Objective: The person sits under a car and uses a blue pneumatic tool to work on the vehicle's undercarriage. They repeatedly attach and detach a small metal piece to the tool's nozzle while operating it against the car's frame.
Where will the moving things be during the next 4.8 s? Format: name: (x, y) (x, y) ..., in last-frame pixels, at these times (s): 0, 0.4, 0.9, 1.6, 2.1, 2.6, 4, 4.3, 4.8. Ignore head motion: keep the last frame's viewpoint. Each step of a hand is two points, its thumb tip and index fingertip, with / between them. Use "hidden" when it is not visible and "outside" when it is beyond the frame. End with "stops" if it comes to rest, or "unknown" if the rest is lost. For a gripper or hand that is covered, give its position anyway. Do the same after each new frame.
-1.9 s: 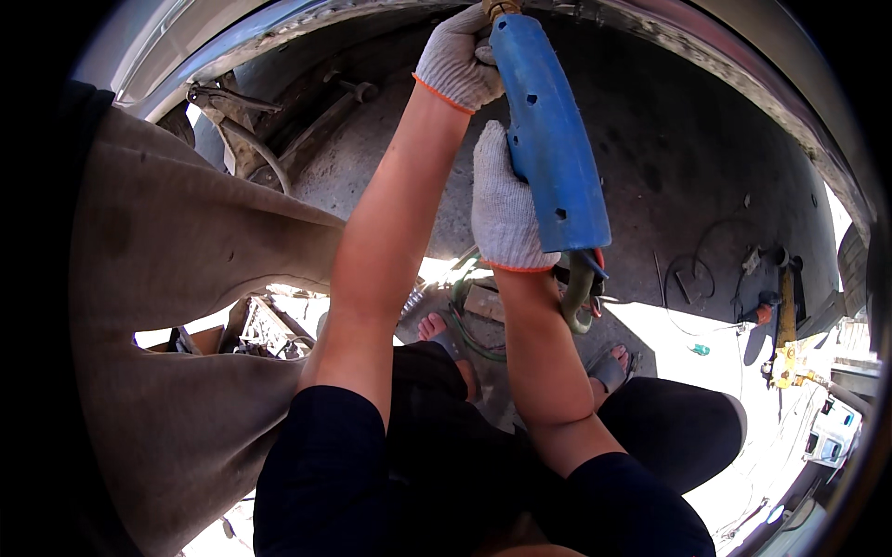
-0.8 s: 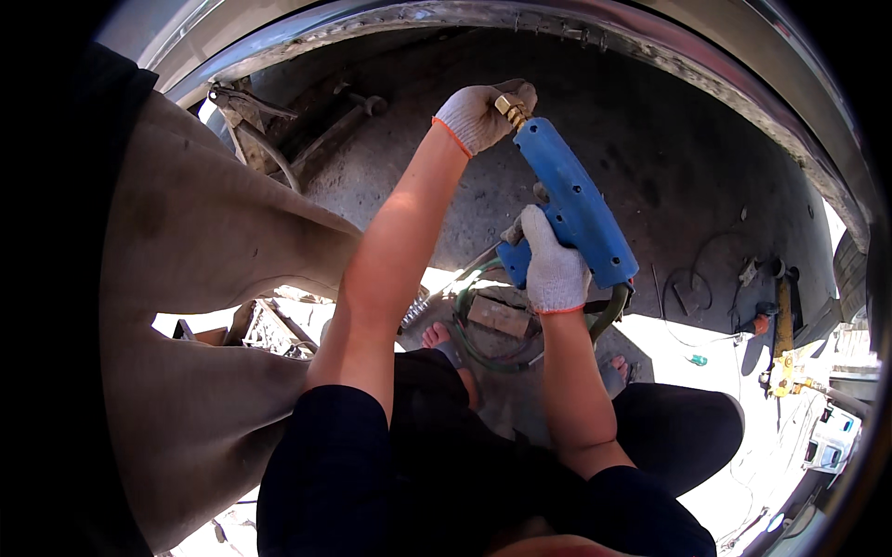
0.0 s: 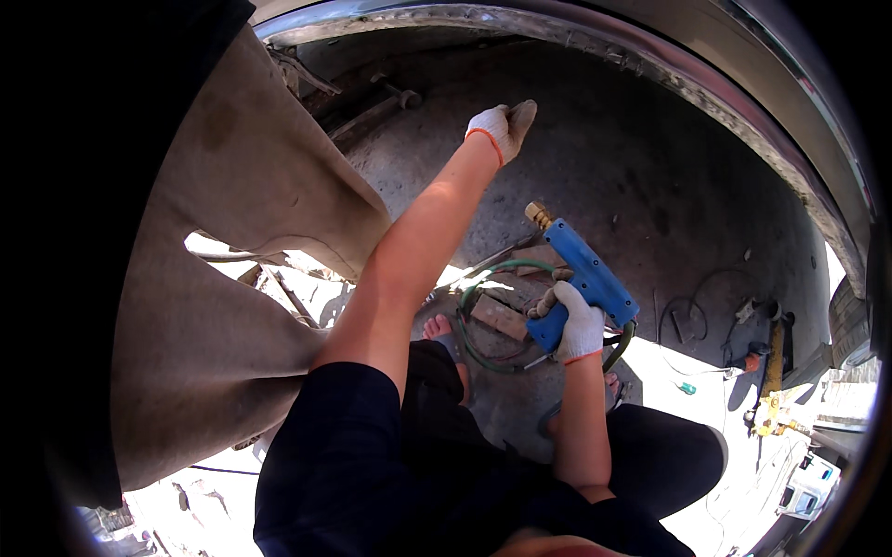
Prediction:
blue stud welding gun: (583, 276) (584, 270) (614, 228) (611, 147) (630, 152) (598, 137) (583, 143) (586, 149) (609, 154)
small metal ring washer: hidden hidden (536, 28) (545, 25) (563, 20) (517, 16) (549, 34) (538, 26) (552, 29)
left hand: (501, 105)/(519, 102) (484, 94)/(491, 98) (503, 25)/(503, 36) (516, 28)/(525, 39) (539, 24)/(546, 34) (506, 28)/(511, 39) (527, 37)/(534, 48) (519, 31)/(522, 45) (535, 36)/(538, 41)
right hand: (560, 285)/(558, 275) (558, 282)/(554, 277) (577, 236)/(572, 226) (566, 155)/(565, 140) (583, 162)/(582, 144) (550, 150)/(550, 139) (541, 144)/(549, 142) (544, 152)/(552, 145) (561, 154)/(564, 142)

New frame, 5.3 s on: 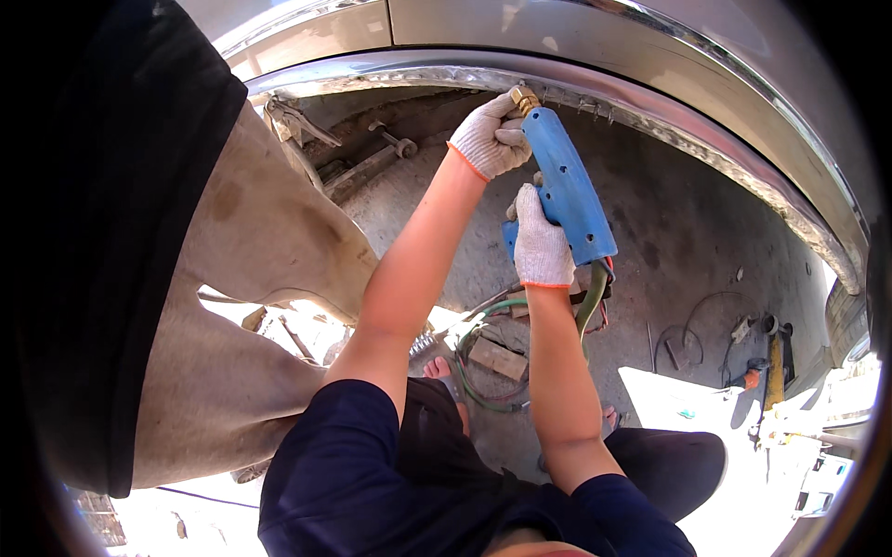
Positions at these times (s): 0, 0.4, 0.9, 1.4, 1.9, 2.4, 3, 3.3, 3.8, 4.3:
blue stud welding gun: (566, 184) (538, 186) (536, 185) (541, 184) (540, 184) (577, 278) (602, 360) (612, 362) (585, 366) (590, 362)
left hand: (512, 89)/(517, 99) (502, 89)/(510, 99) (500, 92)/(513, 94) (498, 91)/(509, 96) (502, 85)/(511, 95) (499, 177)/(514, 179) (507, 274)/(511, 271) (484, 253)/(494, 261) (486, 280)/(491, 276) (511, 269)/(504, 274)
right hand: (520, 192)/(531, 186) (499, 190)/(520, 185) (503, 185)/(514, 190) (506, 189)/(520, 183) (506, 185)/(516, 186) (544, 297)/(538, 303) (586, 383)/(572, 364) (598, 390)/(581, 369) (572, 389)/(559, 376) (579, 386)/(564, 372)

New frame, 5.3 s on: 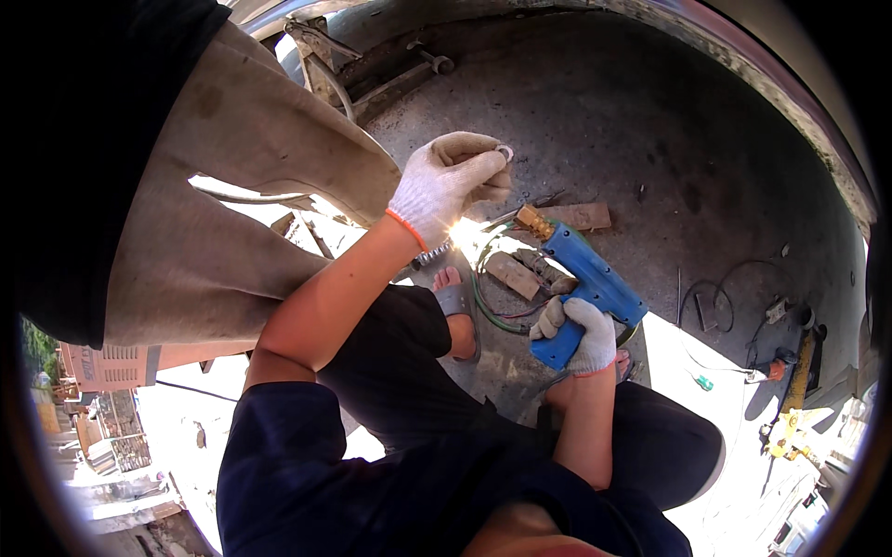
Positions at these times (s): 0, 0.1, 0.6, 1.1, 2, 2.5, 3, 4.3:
blue stud welding gun: (590, 277) (589, 278) (592, 277) (593, 278) (601, 282) (599, 284) (598, 284) (541, 71)
small metal ring washer: (505, 153) (504, 154) (507, 159) (508, 158) (534, 187) (530, 183) (536, 184) outside
left hand: (497, 155)/(501, 155) (497, 155)/(501, 154) (489, 154)/(497, 154) (488, 152)/(499, 149) (519, 183)/(531, 187) (511, 172)/(520, 180) (515, 175)/(529, 178) outside/(503, 0)
right hand: (572, 302)/(559, 287) (573, 302)/(559, 287) (575, 304)/(563, 287) (576, 305)/(566, 285) (572, 309)/(567, 283) (570, 310)/(562, 282) (566, 310)/(560, 284) (498, 83)/(506, 81)

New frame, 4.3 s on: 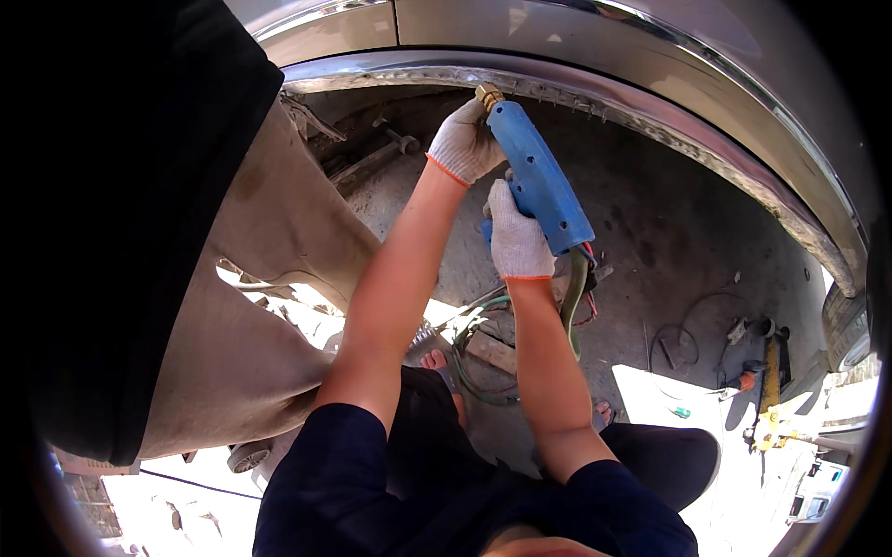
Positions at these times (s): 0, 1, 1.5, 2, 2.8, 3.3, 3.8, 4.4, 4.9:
blue stud welding gun: (537, 175) (511, 179) (509, 178) (518, 174) (532, 167) (603, 300) (614, 316) (610, 296) (631, 326)
left hand: (482, 94)/(498, 99) (479, 84)/(488, 96) (474, 82)/(485, 91) (480, 82)/(489, 90) (474, 85)/(494, 97) (481, 105)/(475, 101) (482, 80)/(477, 87) (474, 237)/(454, 235) (480, 291)/(469, 281)
right hand: (499, 188)/(504, 185) (477, 179)/(498, 177) (477, 179)/(495, 175) (482, 175)/(492, 177) (489, 182)/(493, 186) (583, 308)/(575, 302) (601, 334)/(588, 328) (620, 322)/(628, 323) (626, 349)/(626, 338)

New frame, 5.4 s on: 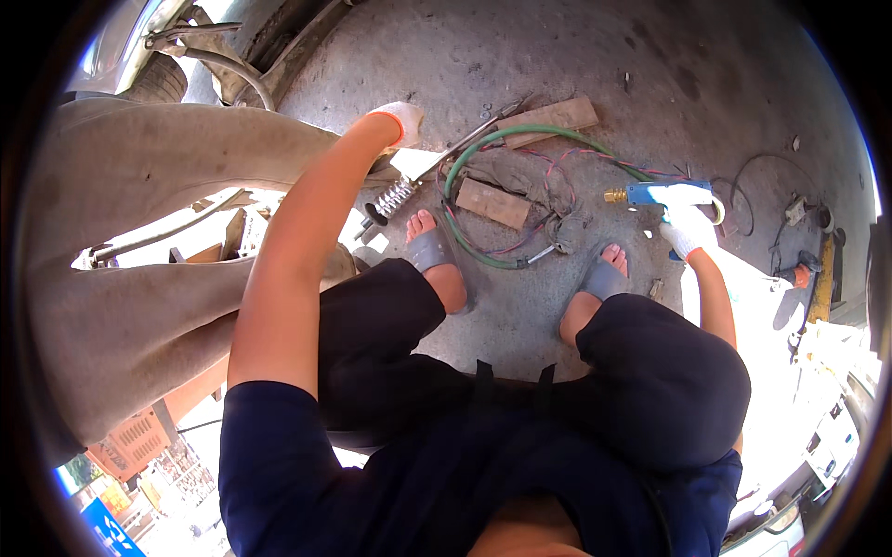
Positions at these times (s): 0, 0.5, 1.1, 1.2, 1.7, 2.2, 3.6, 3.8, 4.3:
blue stud welding gun: (666, 195) (648, 277) (643, 281) (644, 281) (652, 275) (656, 273) (639, 225) (714, 141) outside
small metal ring washer: hidden hidden hidden hidden hidden hidden (472, 58) (435, 14) outside
left hand: (417, 137)/(415, 126) (485, 115)/(492, 99) (463, 129)/(462, 117) (462, 139)/(462, 128) (466, 149)/(470, 138) (466, 147)/(476, 141) (460, 67)/(466, 64) (429, 3)/(429, 7) (321, 6)/outside
right hand: (664, 238)/(670, 228) (666, 284)/(672, 274) (661, 294)/(666, 283) (660, 295)/(666, 284) (660, 292)/(663, 280) (661, 292)/(675, 280) (646, 272)/(644, 254) (719, 217)/(686, 151) (636, 78)/(568, 14)

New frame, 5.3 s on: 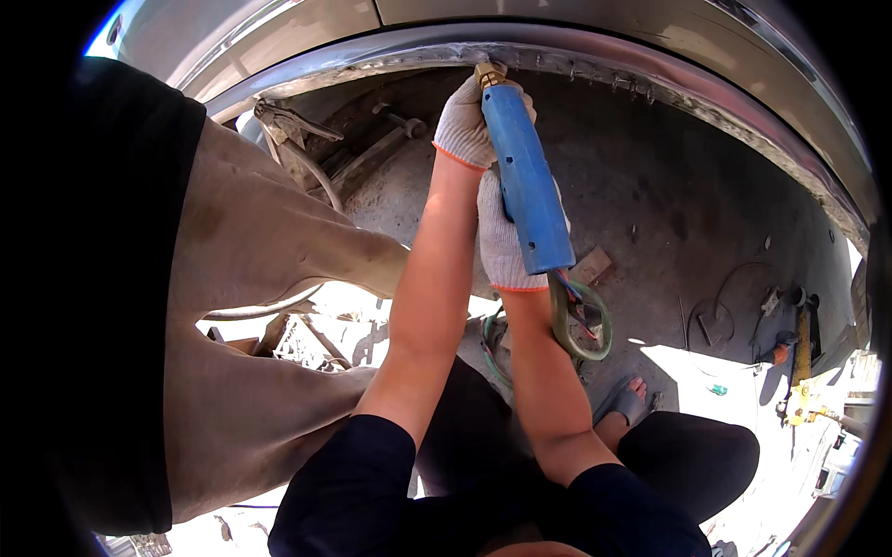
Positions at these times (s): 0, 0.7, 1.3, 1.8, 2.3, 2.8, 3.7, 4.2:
blue stud welding gun: (525, 175) (498, 176) (486, 177) (480, 177) (497, 176) (517, 220) (582, 229) (586, 237)
left hand: (478, 66)/(497, 70) (481, 60)/(490, 72) (485, 63)/(492, 67) (470, 65)/(468, 82) (484, 67)/(490, 86) (463, 65)/(458, 70) (439, 202)/(454, 197) (456, 189)/(469, 185)
right hand: (489, 173)/(508, 169) (473, 177)/(503, 162) (477, 184)/(494, 166) (467, 190)/(489, 168) (459, 193)/(482, 170) (491, 227)/(520, 196) (542, 239)/(540, 231) (549, 248)/(547, 245)

